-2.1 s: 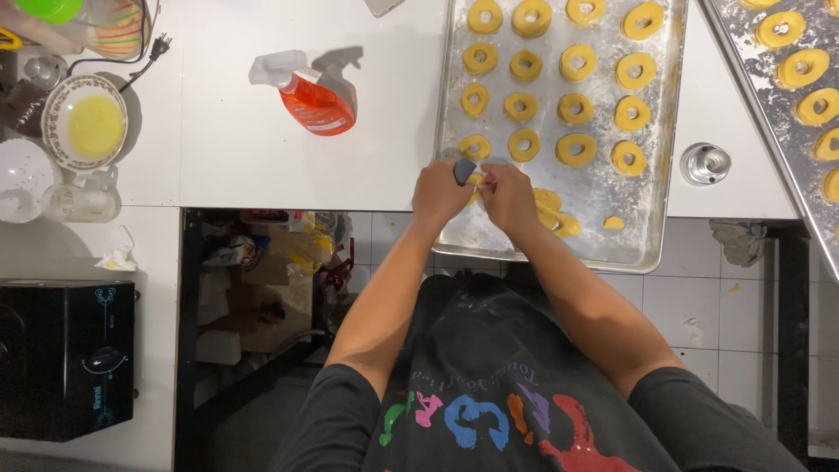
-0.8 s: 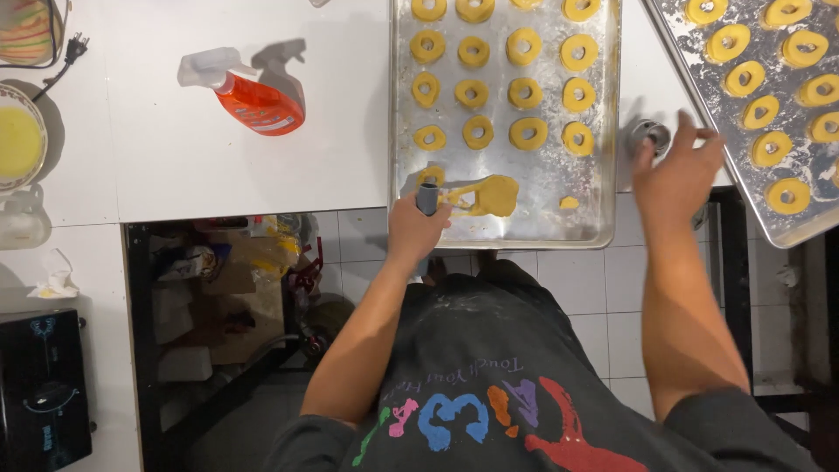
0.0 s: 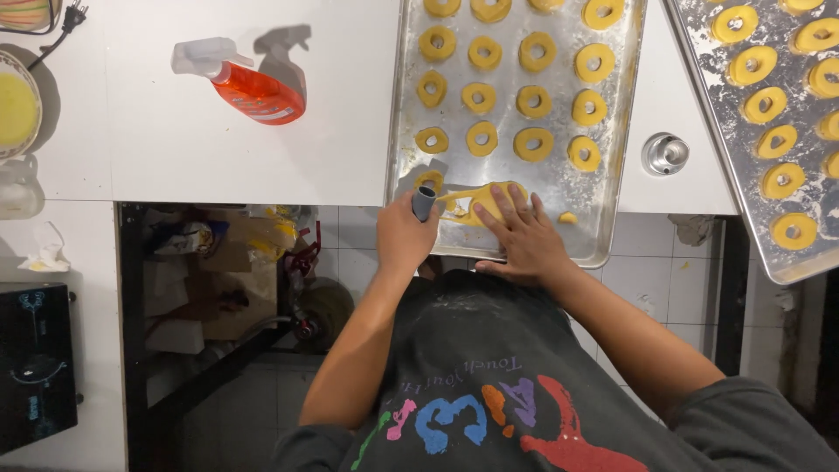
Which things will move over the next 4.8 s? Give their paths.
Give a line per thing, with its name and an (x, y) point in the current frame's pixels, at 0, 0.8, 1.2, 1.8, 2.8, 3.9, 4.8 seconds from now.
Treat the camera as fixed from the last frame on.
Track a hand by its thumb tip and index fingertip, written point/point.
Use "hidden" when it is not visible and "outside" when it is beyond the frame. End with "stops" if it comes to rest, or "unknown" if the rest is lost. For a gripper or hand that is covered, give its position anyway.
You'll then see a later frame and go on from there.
round metal donut cutter: (665, 153) (665, 153) (665, 153) (665, 149) (497, 205) (499, 216) (498, 213)
lump of yellow dough: (492, 203) (492, 208) (498, 205) (498, 206) (471, 206) (463, 216) (464, 214)
right hand: (472, 268)/(477, 207) (493, 274)/(483, 219) (488, 277)/(477, 231) (657, 154)/(687, 148) (481, 217)/(503, 196) (491, 217)/(503, 213) (494, 219)/(501, 209)

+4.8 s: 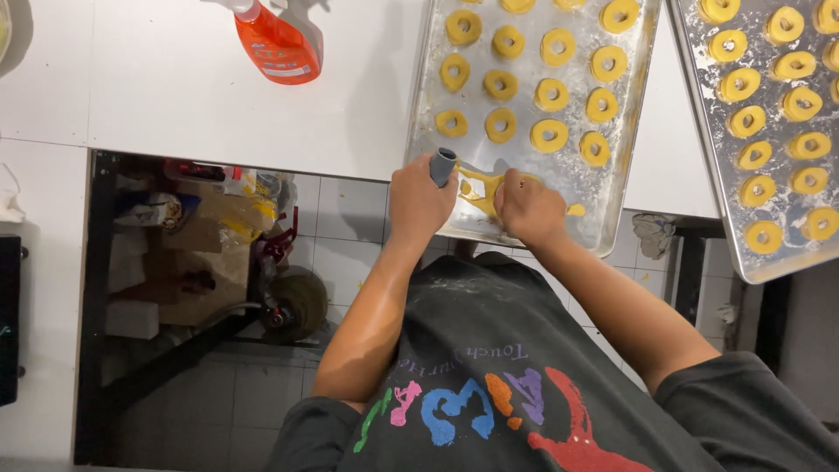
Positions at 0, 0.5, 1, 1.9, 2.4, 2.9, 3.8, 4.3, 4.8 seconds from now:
gray plastic pipe: (442, 167) (448, 162) (554, 193) (456, 212) (457, 227) (454, 256) (396, 265) (398, 259) (396, 252)
round metal donut cutter: (509, 198) (542, 189) (666, 170) stops
lump of yellow dough: (484, 191) (506, 191) (571, 166) (508, 200) (623, 199) (570, 213) (406, 236) (407, 229) (405, 225)
small yellow dough scrap: (575, 210) (575, 210) (575, 210) (575, 210) (575, 210) (575, 210) (575, 210) (575, 210) (523, 211)
left hand: (455, 175)/(442, 166) (462, 168)/(450, 162) (564, 204)/(576, 174) (481, 215)/(483, 198) (473, 237)/(480, 218) (473, 212)/(474, 213) (402, 227)/(400, 219) (403, 221)/(399, 213) (400, 216)/(394, 209)
right hand: (507, 202)/(514, 194) (550, 171)/(553, 177) (598, 172)/(632, 138) (517, 202)/(522, 203) (607, 194)/(636, 187) (564, 223)/(572, 202) (519, 200)/(522, 198) (557, 198)/(568, 192) (538, 211)/(539, 197)

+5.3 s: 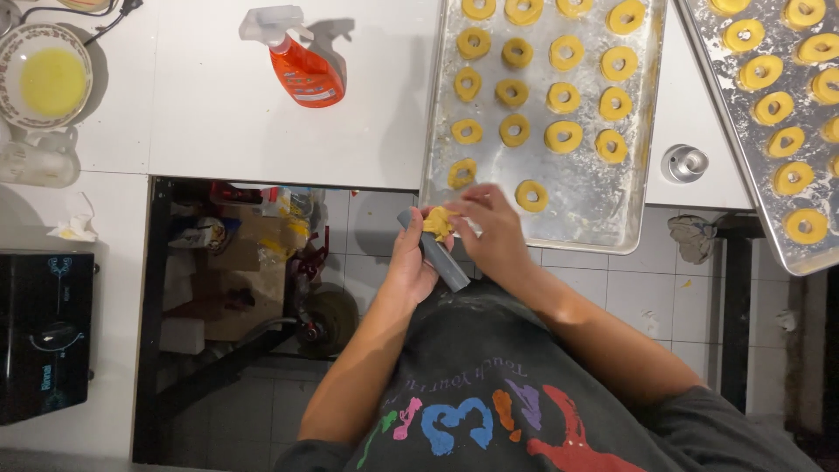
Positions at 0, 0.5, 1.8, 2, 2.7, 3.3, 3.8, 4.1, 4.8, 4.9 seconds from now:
gray plastic pipe: (434, 250) (420, 258) (423, 262) (459, 260) (469, 272) (548, 267) (546, 273) (589, 215) (575, 182) (572, 179)
lump of yellow dough: (438, 222) (431, 230) (437, 233) (479, 232) (590, 188) (580, 190) (572, 192) stops
yellow dough ring: (531, 197) (528, 194) (506, 172) stops
left hand: (420, 206)/(433, 210) (429, 221)/(422, 217) (432, 223)/(429, 218) (470, 207)/(480, 206) (491, 239)/(471, 231) (544, 239)/(543, 247) (537, 257)/(521, 259) (589, 216)/(559, 203) (561, 170)/(556, 159) (559, 166)/(558, 126)
right hand: (453, 215)/(448, 203) (531, 201)/(536, 171) (470, 219)/(485, 171) (454, 255)/(467, 194) (570, 179)/(583, 181) (542, 193)/(535, 154) (618, 196)/(617, 142) (609, 225)/(600, 197) (587, 184)/(596, 141) (588, 166)/(603, 126)

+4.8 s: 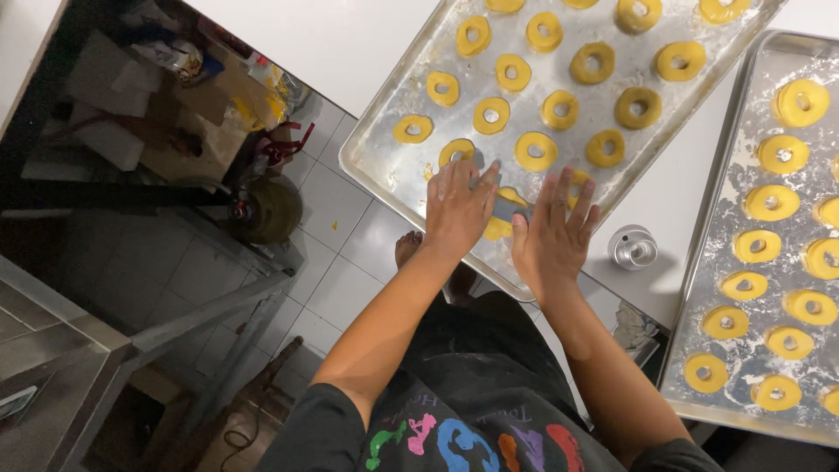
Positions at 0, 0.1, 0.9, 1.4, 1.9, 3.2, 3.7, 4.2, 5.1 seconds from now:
gray plastic pipe: (503, 207) (506, 203) (499, 228) (497, 240) (503, 219) (487, 273) (493, 254) (347, 224) (372, 212)
round metal donut cutter: (633, 248) (633, 248) (633, 248) (633, 248) (633, 248) (633, 248) (631, 251) (495, 229) (487, 228)
left hand: (494, 186)/(496, 171) (499, 181)/(519, 138) (509, 269)/(494, 196) (475, 277)/(479, 235) (514, 265)/(493, 189) (479, 278)/(486, 228) (489, 257)/(481, 229) (337, 242)/(365, 249) (411, 224)/(402, 234)
right hand: (516, 216)/(552, 179) (531, 200)/(567, 167) (484, 279)/(525, 227) (482, 298)/(509, 260) (496, 257)/(528, 205) (466, 316)/(505, 247) (615, 249)/(644, 238) (497, 243)/(494, 219) (491, 232)/(496, 225)

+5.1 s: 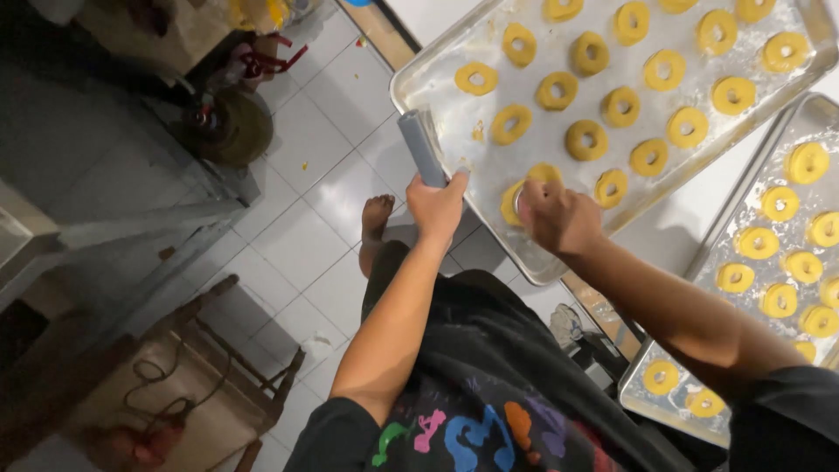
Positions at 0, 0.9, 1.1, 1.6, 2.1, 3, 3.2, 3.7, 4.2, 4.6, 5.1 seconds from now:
gray plastic pipe: (423, 152) (417, 169) (376, 186) (330, 218) (366, 206) (512, 197) (490, 201) (471, 209) (421, 113) (458, 115) (425, 92)
round metal donut cutter: (527, 202) (529, 204) (528, 201) (527, 198) (574, 203) (660, 258) stops
lump of yellow dough: (528, 194) (528, 194) (528, 194) (528, 194) (528, 194) (542, 179) (581, 206) (496, 245) (455, 171) (465, 182) (427, 155)
left hand: (463, 177)/(451, 184) (458, 179)/(448, 199) (417, 194)/(407, 212) (376, 218)/(366, 236) (410, 215)/(398, 230) (515, 220)/(495, 214) (497, 224)/(478, 219) (512, 234)/(505, 226) (463, 152)/(461, 145) (486, 144)/(488, 164) (442, 141)/(449, 137)
right hand: (531, 206)/(539, 201) (528, 213)/(540, 196) (526, 198)/(543, 199) (525, 212)/(538, 195) (569, 202)/(611, 180) (561, 188)/(555, 176) (606, 218)/(604, 204) (572, 270)/(577, 252) (526, 225)/(524, 221) (484, 202)/(503, 206) (532, 211)/(538, 210)

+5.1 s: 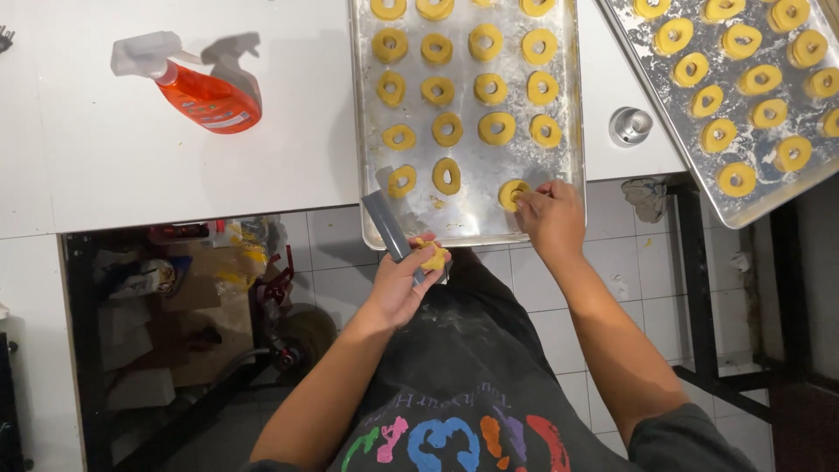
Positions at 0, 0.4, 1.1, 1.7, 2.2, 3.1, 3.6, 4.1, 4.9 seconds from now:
gray plastic pipe: (393, 235) (364, 242) (384, 212) (356, 224) (346, 226) (330, 235) (437, 227) (361, 211) (446, 248)
lump of yellow dough: (431, 256) (406, 255) (426, 232) (394, 230) (383, 232) (372, 238) (492, 224) (604, 210) outside
yellow dough ring: (514, 195) (514, 195) (514, 194) (509, 199) (509, 204) (500, 173) stops
metal baking tray: (468, 77) (468, 77) (468, 77) (468, 77) (468, 77) (468, 77) (468, 77) (467, 68) (491, 51)
left hand: (431, 247)/(430, 237) (404, 247)/(403, 237) (426, 221)/(424, 214) (395, 220)/(393, 215) (384, 223)/(382, 217) (368, 227)/(370, 224) (488, 240)/(468, 185) (412, 201)/(392, 183) (467, 225)/(458, 223)
right hand: (521, 203)/(523, 199) (529, 198)/(532, 197) (527, 199)/(526, 174) (517, 200)/(519, 191) (515, 206)/(515, 199) (481, 171)/(505, 145) (447, 209)/(450, 207) (609, 176)/(604, 154) outside

